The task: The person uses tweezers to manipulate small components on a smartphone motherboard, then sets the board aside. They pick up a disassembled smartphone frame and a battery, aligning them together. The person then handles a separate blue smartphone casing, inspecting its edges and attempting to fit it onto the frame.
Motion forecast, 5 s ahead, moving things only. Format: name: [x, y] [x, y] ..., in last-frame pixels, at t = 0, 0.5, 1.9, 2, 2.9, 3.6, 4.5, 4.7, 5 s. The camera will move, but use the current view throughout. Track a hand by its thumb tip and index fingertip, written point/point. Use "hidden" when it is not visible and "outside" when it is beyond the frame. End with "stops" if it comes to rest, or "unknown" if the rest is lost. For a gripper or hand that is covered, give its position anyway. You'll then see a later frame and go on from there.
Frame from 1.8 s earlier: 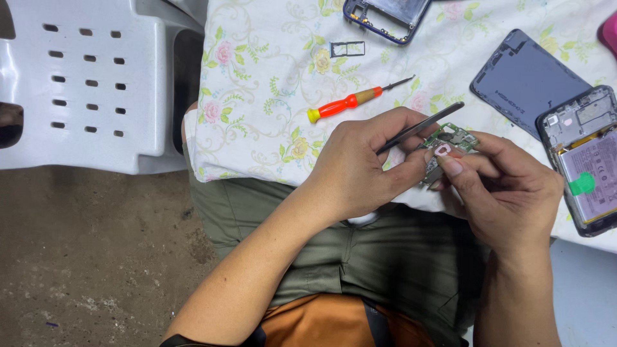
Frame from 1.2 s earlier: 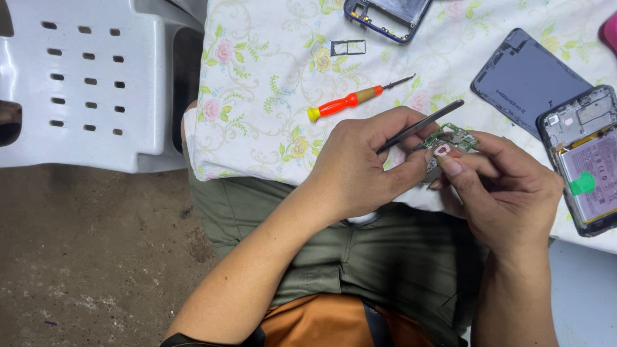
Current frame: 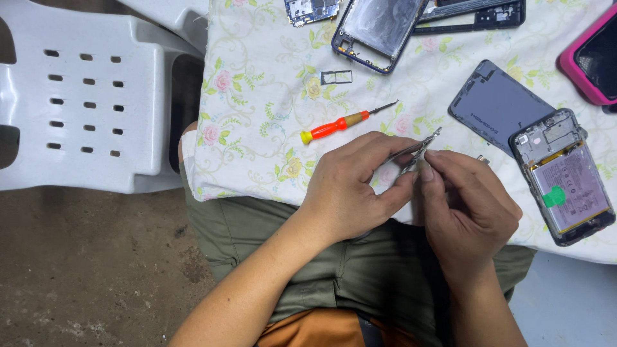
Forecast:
green smartphone motherboard: [417, 156] [418, 156] [415, 151] [415, 151] [412, 146] [415, 148] [416, 168] [418, 172] [417, 167]
metal tweezers: [396, 156] [408, 157] [408, 155] [403, 154] [400, 151] [394, 150] [377, 142] [381, 141] [395, 168]
left hand: [413, 175]/[414, 143] [413, 178]/[421, 143] [403, 164]/[416, 142] [402, 162]/[414, 141] [396, 160]/[408, 141] [397, 156]/[408, 139] [400, 164]/[406, 129] [403, 166]/[409, 134] [407, 177]/[412, 156]
right hand: [429, 166]/[433, 158] [429, 166]/[434, 153] [428, 152]/[433, 144] [428, 153]/[431, 146] [427, 151]/[433, 140] [428, 149]/[429, 145] [413, 201]/[463, 122] [412, 198]/[432, 149] [412, 189]/[433, 145]

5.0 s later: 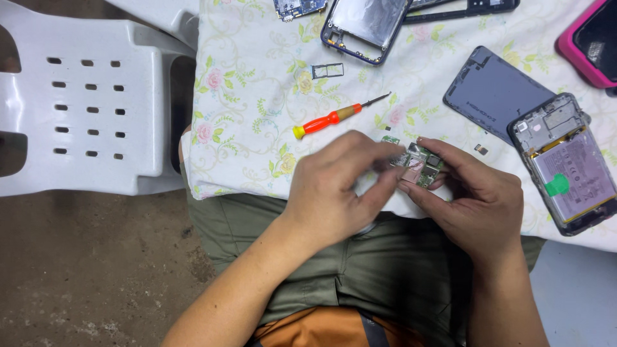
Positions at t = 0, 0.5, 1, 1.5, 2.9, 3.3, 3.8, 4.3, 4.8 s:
green smartphone motherboard: [410, 163] [408, 166] [408, 169] [408, 175] [410, 178] [410, 173] [408, 174] [409, 179] [404, 184]
metal tweezers: [386, 165] [389, 173] [399, 173] [398, 188] [406, 201] [400, 187] [405, 186] [399, 198] [401, 222]
left hand: [398, 173]/[402, 152] [394, 181]/[395, 167] [397, 183]/[400, 172] [394, 197]/[402, 179] [392, 212]/[407, 192] [406, 201]/[405, 177] [396, 197]/[404, 181] [394, 204]/[405, 185] [394, 216]/[415, 194]
right hand: [407, 185]/[426, 140] [405, 185]/[424, 140] [402, 189]/[419, 145] [401, 197]/[418, 149] [408, 205]/[423, 150] [408, 199]/[422, 149] [405, 200]/[418, 149] [406, 207]/[416, 155] [411, 215]/[414, 160]

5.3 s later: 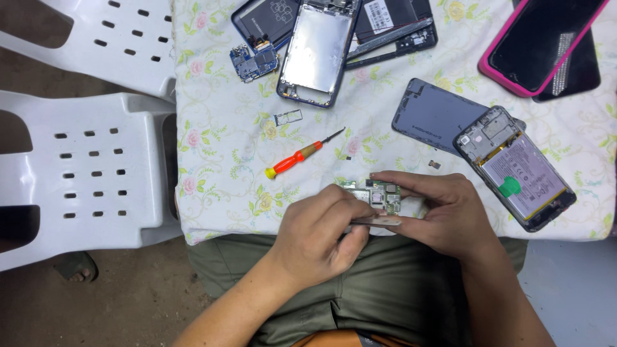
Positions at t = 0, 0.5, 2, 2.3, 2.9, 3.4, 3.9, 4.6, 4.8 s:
green smartphone motherboard: [371, 199] [370, 196] [396, 204] [396, 204] [447, 175] [439, 183] [408, 183] [383, 183] [381, 184]
metal tweezers: [364, 222] [359, 209] [389, 262] [371, 274] [351, 260] [338, 252] [338, 223] [339, 166] [336, 167]
left hand: [362, 225]/[368, 213] [375, 224]/[368, 206] [381, 244]/[398, 222] [387, 234]/[390, 224] [357, 262]/[361, 249] [345, 256]/[341, 249] [316, 210]/[331, 201] [376, 191]/[358, 148] [376, 192]/[357, 153]
right hand: [389, 221]/[381, 177] [381, 220]/[377, 171] [446, 170]/[368, 186] [454, 164]/[371, 186] [522, 148]/[420, 168] [512, 154]/[410, 168] [494, 145]/[375, 171] [460, 141]/[355, 175] [458, 146]/[363, 168]

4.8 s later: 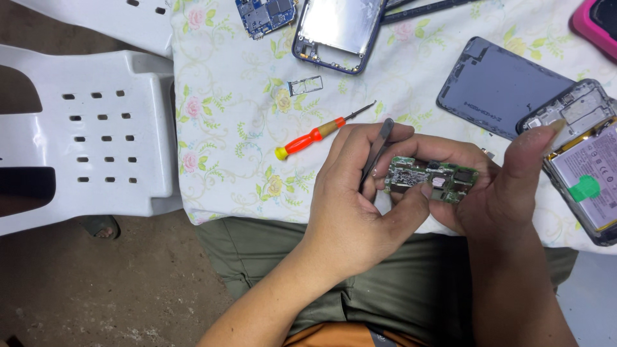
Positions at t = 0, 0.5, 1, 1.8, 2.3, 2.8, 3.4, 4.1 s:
left hand: [424, 191]/[404, 138] [426, 191]/[400, 128] [427, 187]/[401, 135] [416, 194]/[403, 135] [411, 195]/[397, 141] [415, 193]/[396, 137] [411, 193]/[394, 140] [411, 190]/[396, 136]
right hand: [557, 137]/[404, 153] [546, 136]/[389, 166] [533, 138]/[386, 168] [527, 143]/[380, 164] [517, 138]/[380, 171] [514, 136]/[381, 174] [519, 133]/[382, 172] [516, 135]/[379, 169]

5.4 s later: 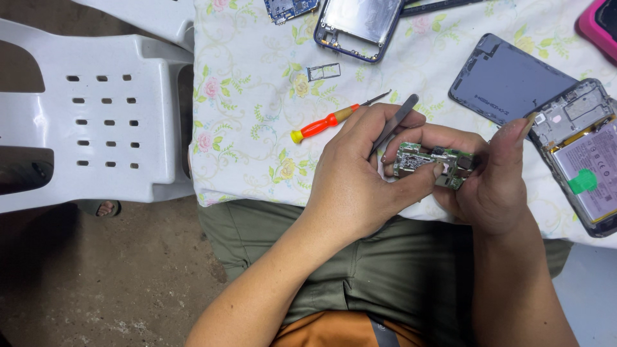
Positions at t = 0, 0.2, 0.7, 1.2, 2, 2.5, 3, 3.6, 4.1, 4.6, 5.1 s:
green smartphone motherboard: [434, 166] [434, 165] [445, 164] [449, 160] [449, 156] [453, 159] [455, 159] [459, 154] [462, 157] [461, 152] [464, 151]
metal tweezers: [390, 127] [391, 127] [376, 128] [426, 221] [406, 221] [403, 261] [399, 255] [438, 223] [437, 226] [451, 226] [435, 260]
left hand: [434, 174]/[411, 121] [434, 173]/[412, 119] [430, 164]/[419, 120] [419, 208]/[445, 169] [419, 204]/[449, 186] [410, 261]/[405, 251] [432, 254]/[405, 247] [444, 215]/[476, 164] [455, 204]/[455, 181] [446, 210]/[481, 158] [453, 245]/[455, 230]
right hand: [530, 118]/[392, 155] [530, 126]/[396, 156] [560, 111]/[402, 162] [558, 111]/[408, 155] [565, 101]/[413, 155] [568, 109]/[410, 155] [568, 110]/[410, 146] [563, 98]/[411, 147] [572, 101]/[411, 143] [569, 102]/[412, 143] [579, 96]/[418, 144]

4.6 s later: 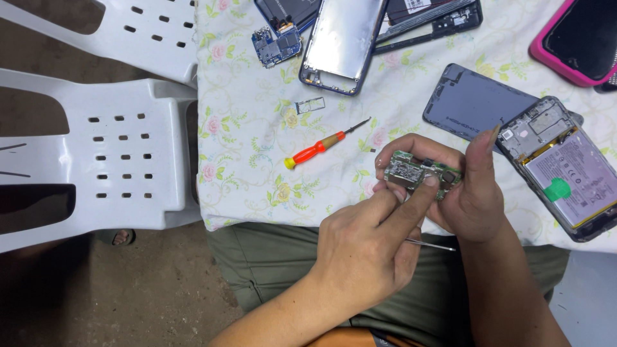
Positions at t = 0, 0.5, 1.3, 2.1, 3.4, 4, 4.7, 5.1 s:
green smartphone motherboard: [422, 174] [426, 174] [432, 170] [424, 178] [391, 165] [384, 163] [392, 170] [397, 176]
metal tweezers: [415, 242] [404, 274] [362, 260] [350, 231] [328, 171] [321, 169] [330, 171] [333, 174]
left hand: [412, 227]/[434, 180] [421, 260]/[420, 245] [388, 246]/[387, 241] [379, 217]/[378, 221] [368, 178]/[367, 167] [361, 176]/[360, 166] [369, 181]/[368, 169] [374, 184]/[375, 170]
right hand: [503, 131]/[383, 167] [512, 125]/[389, 168] [523, 126]/[395, 161] [503, 145]/[394, 165] [443, 308]/[470, 256] [360, 346]/[362, 328] [425, 202]/[435, 201] [406, 214]/[455, 145]

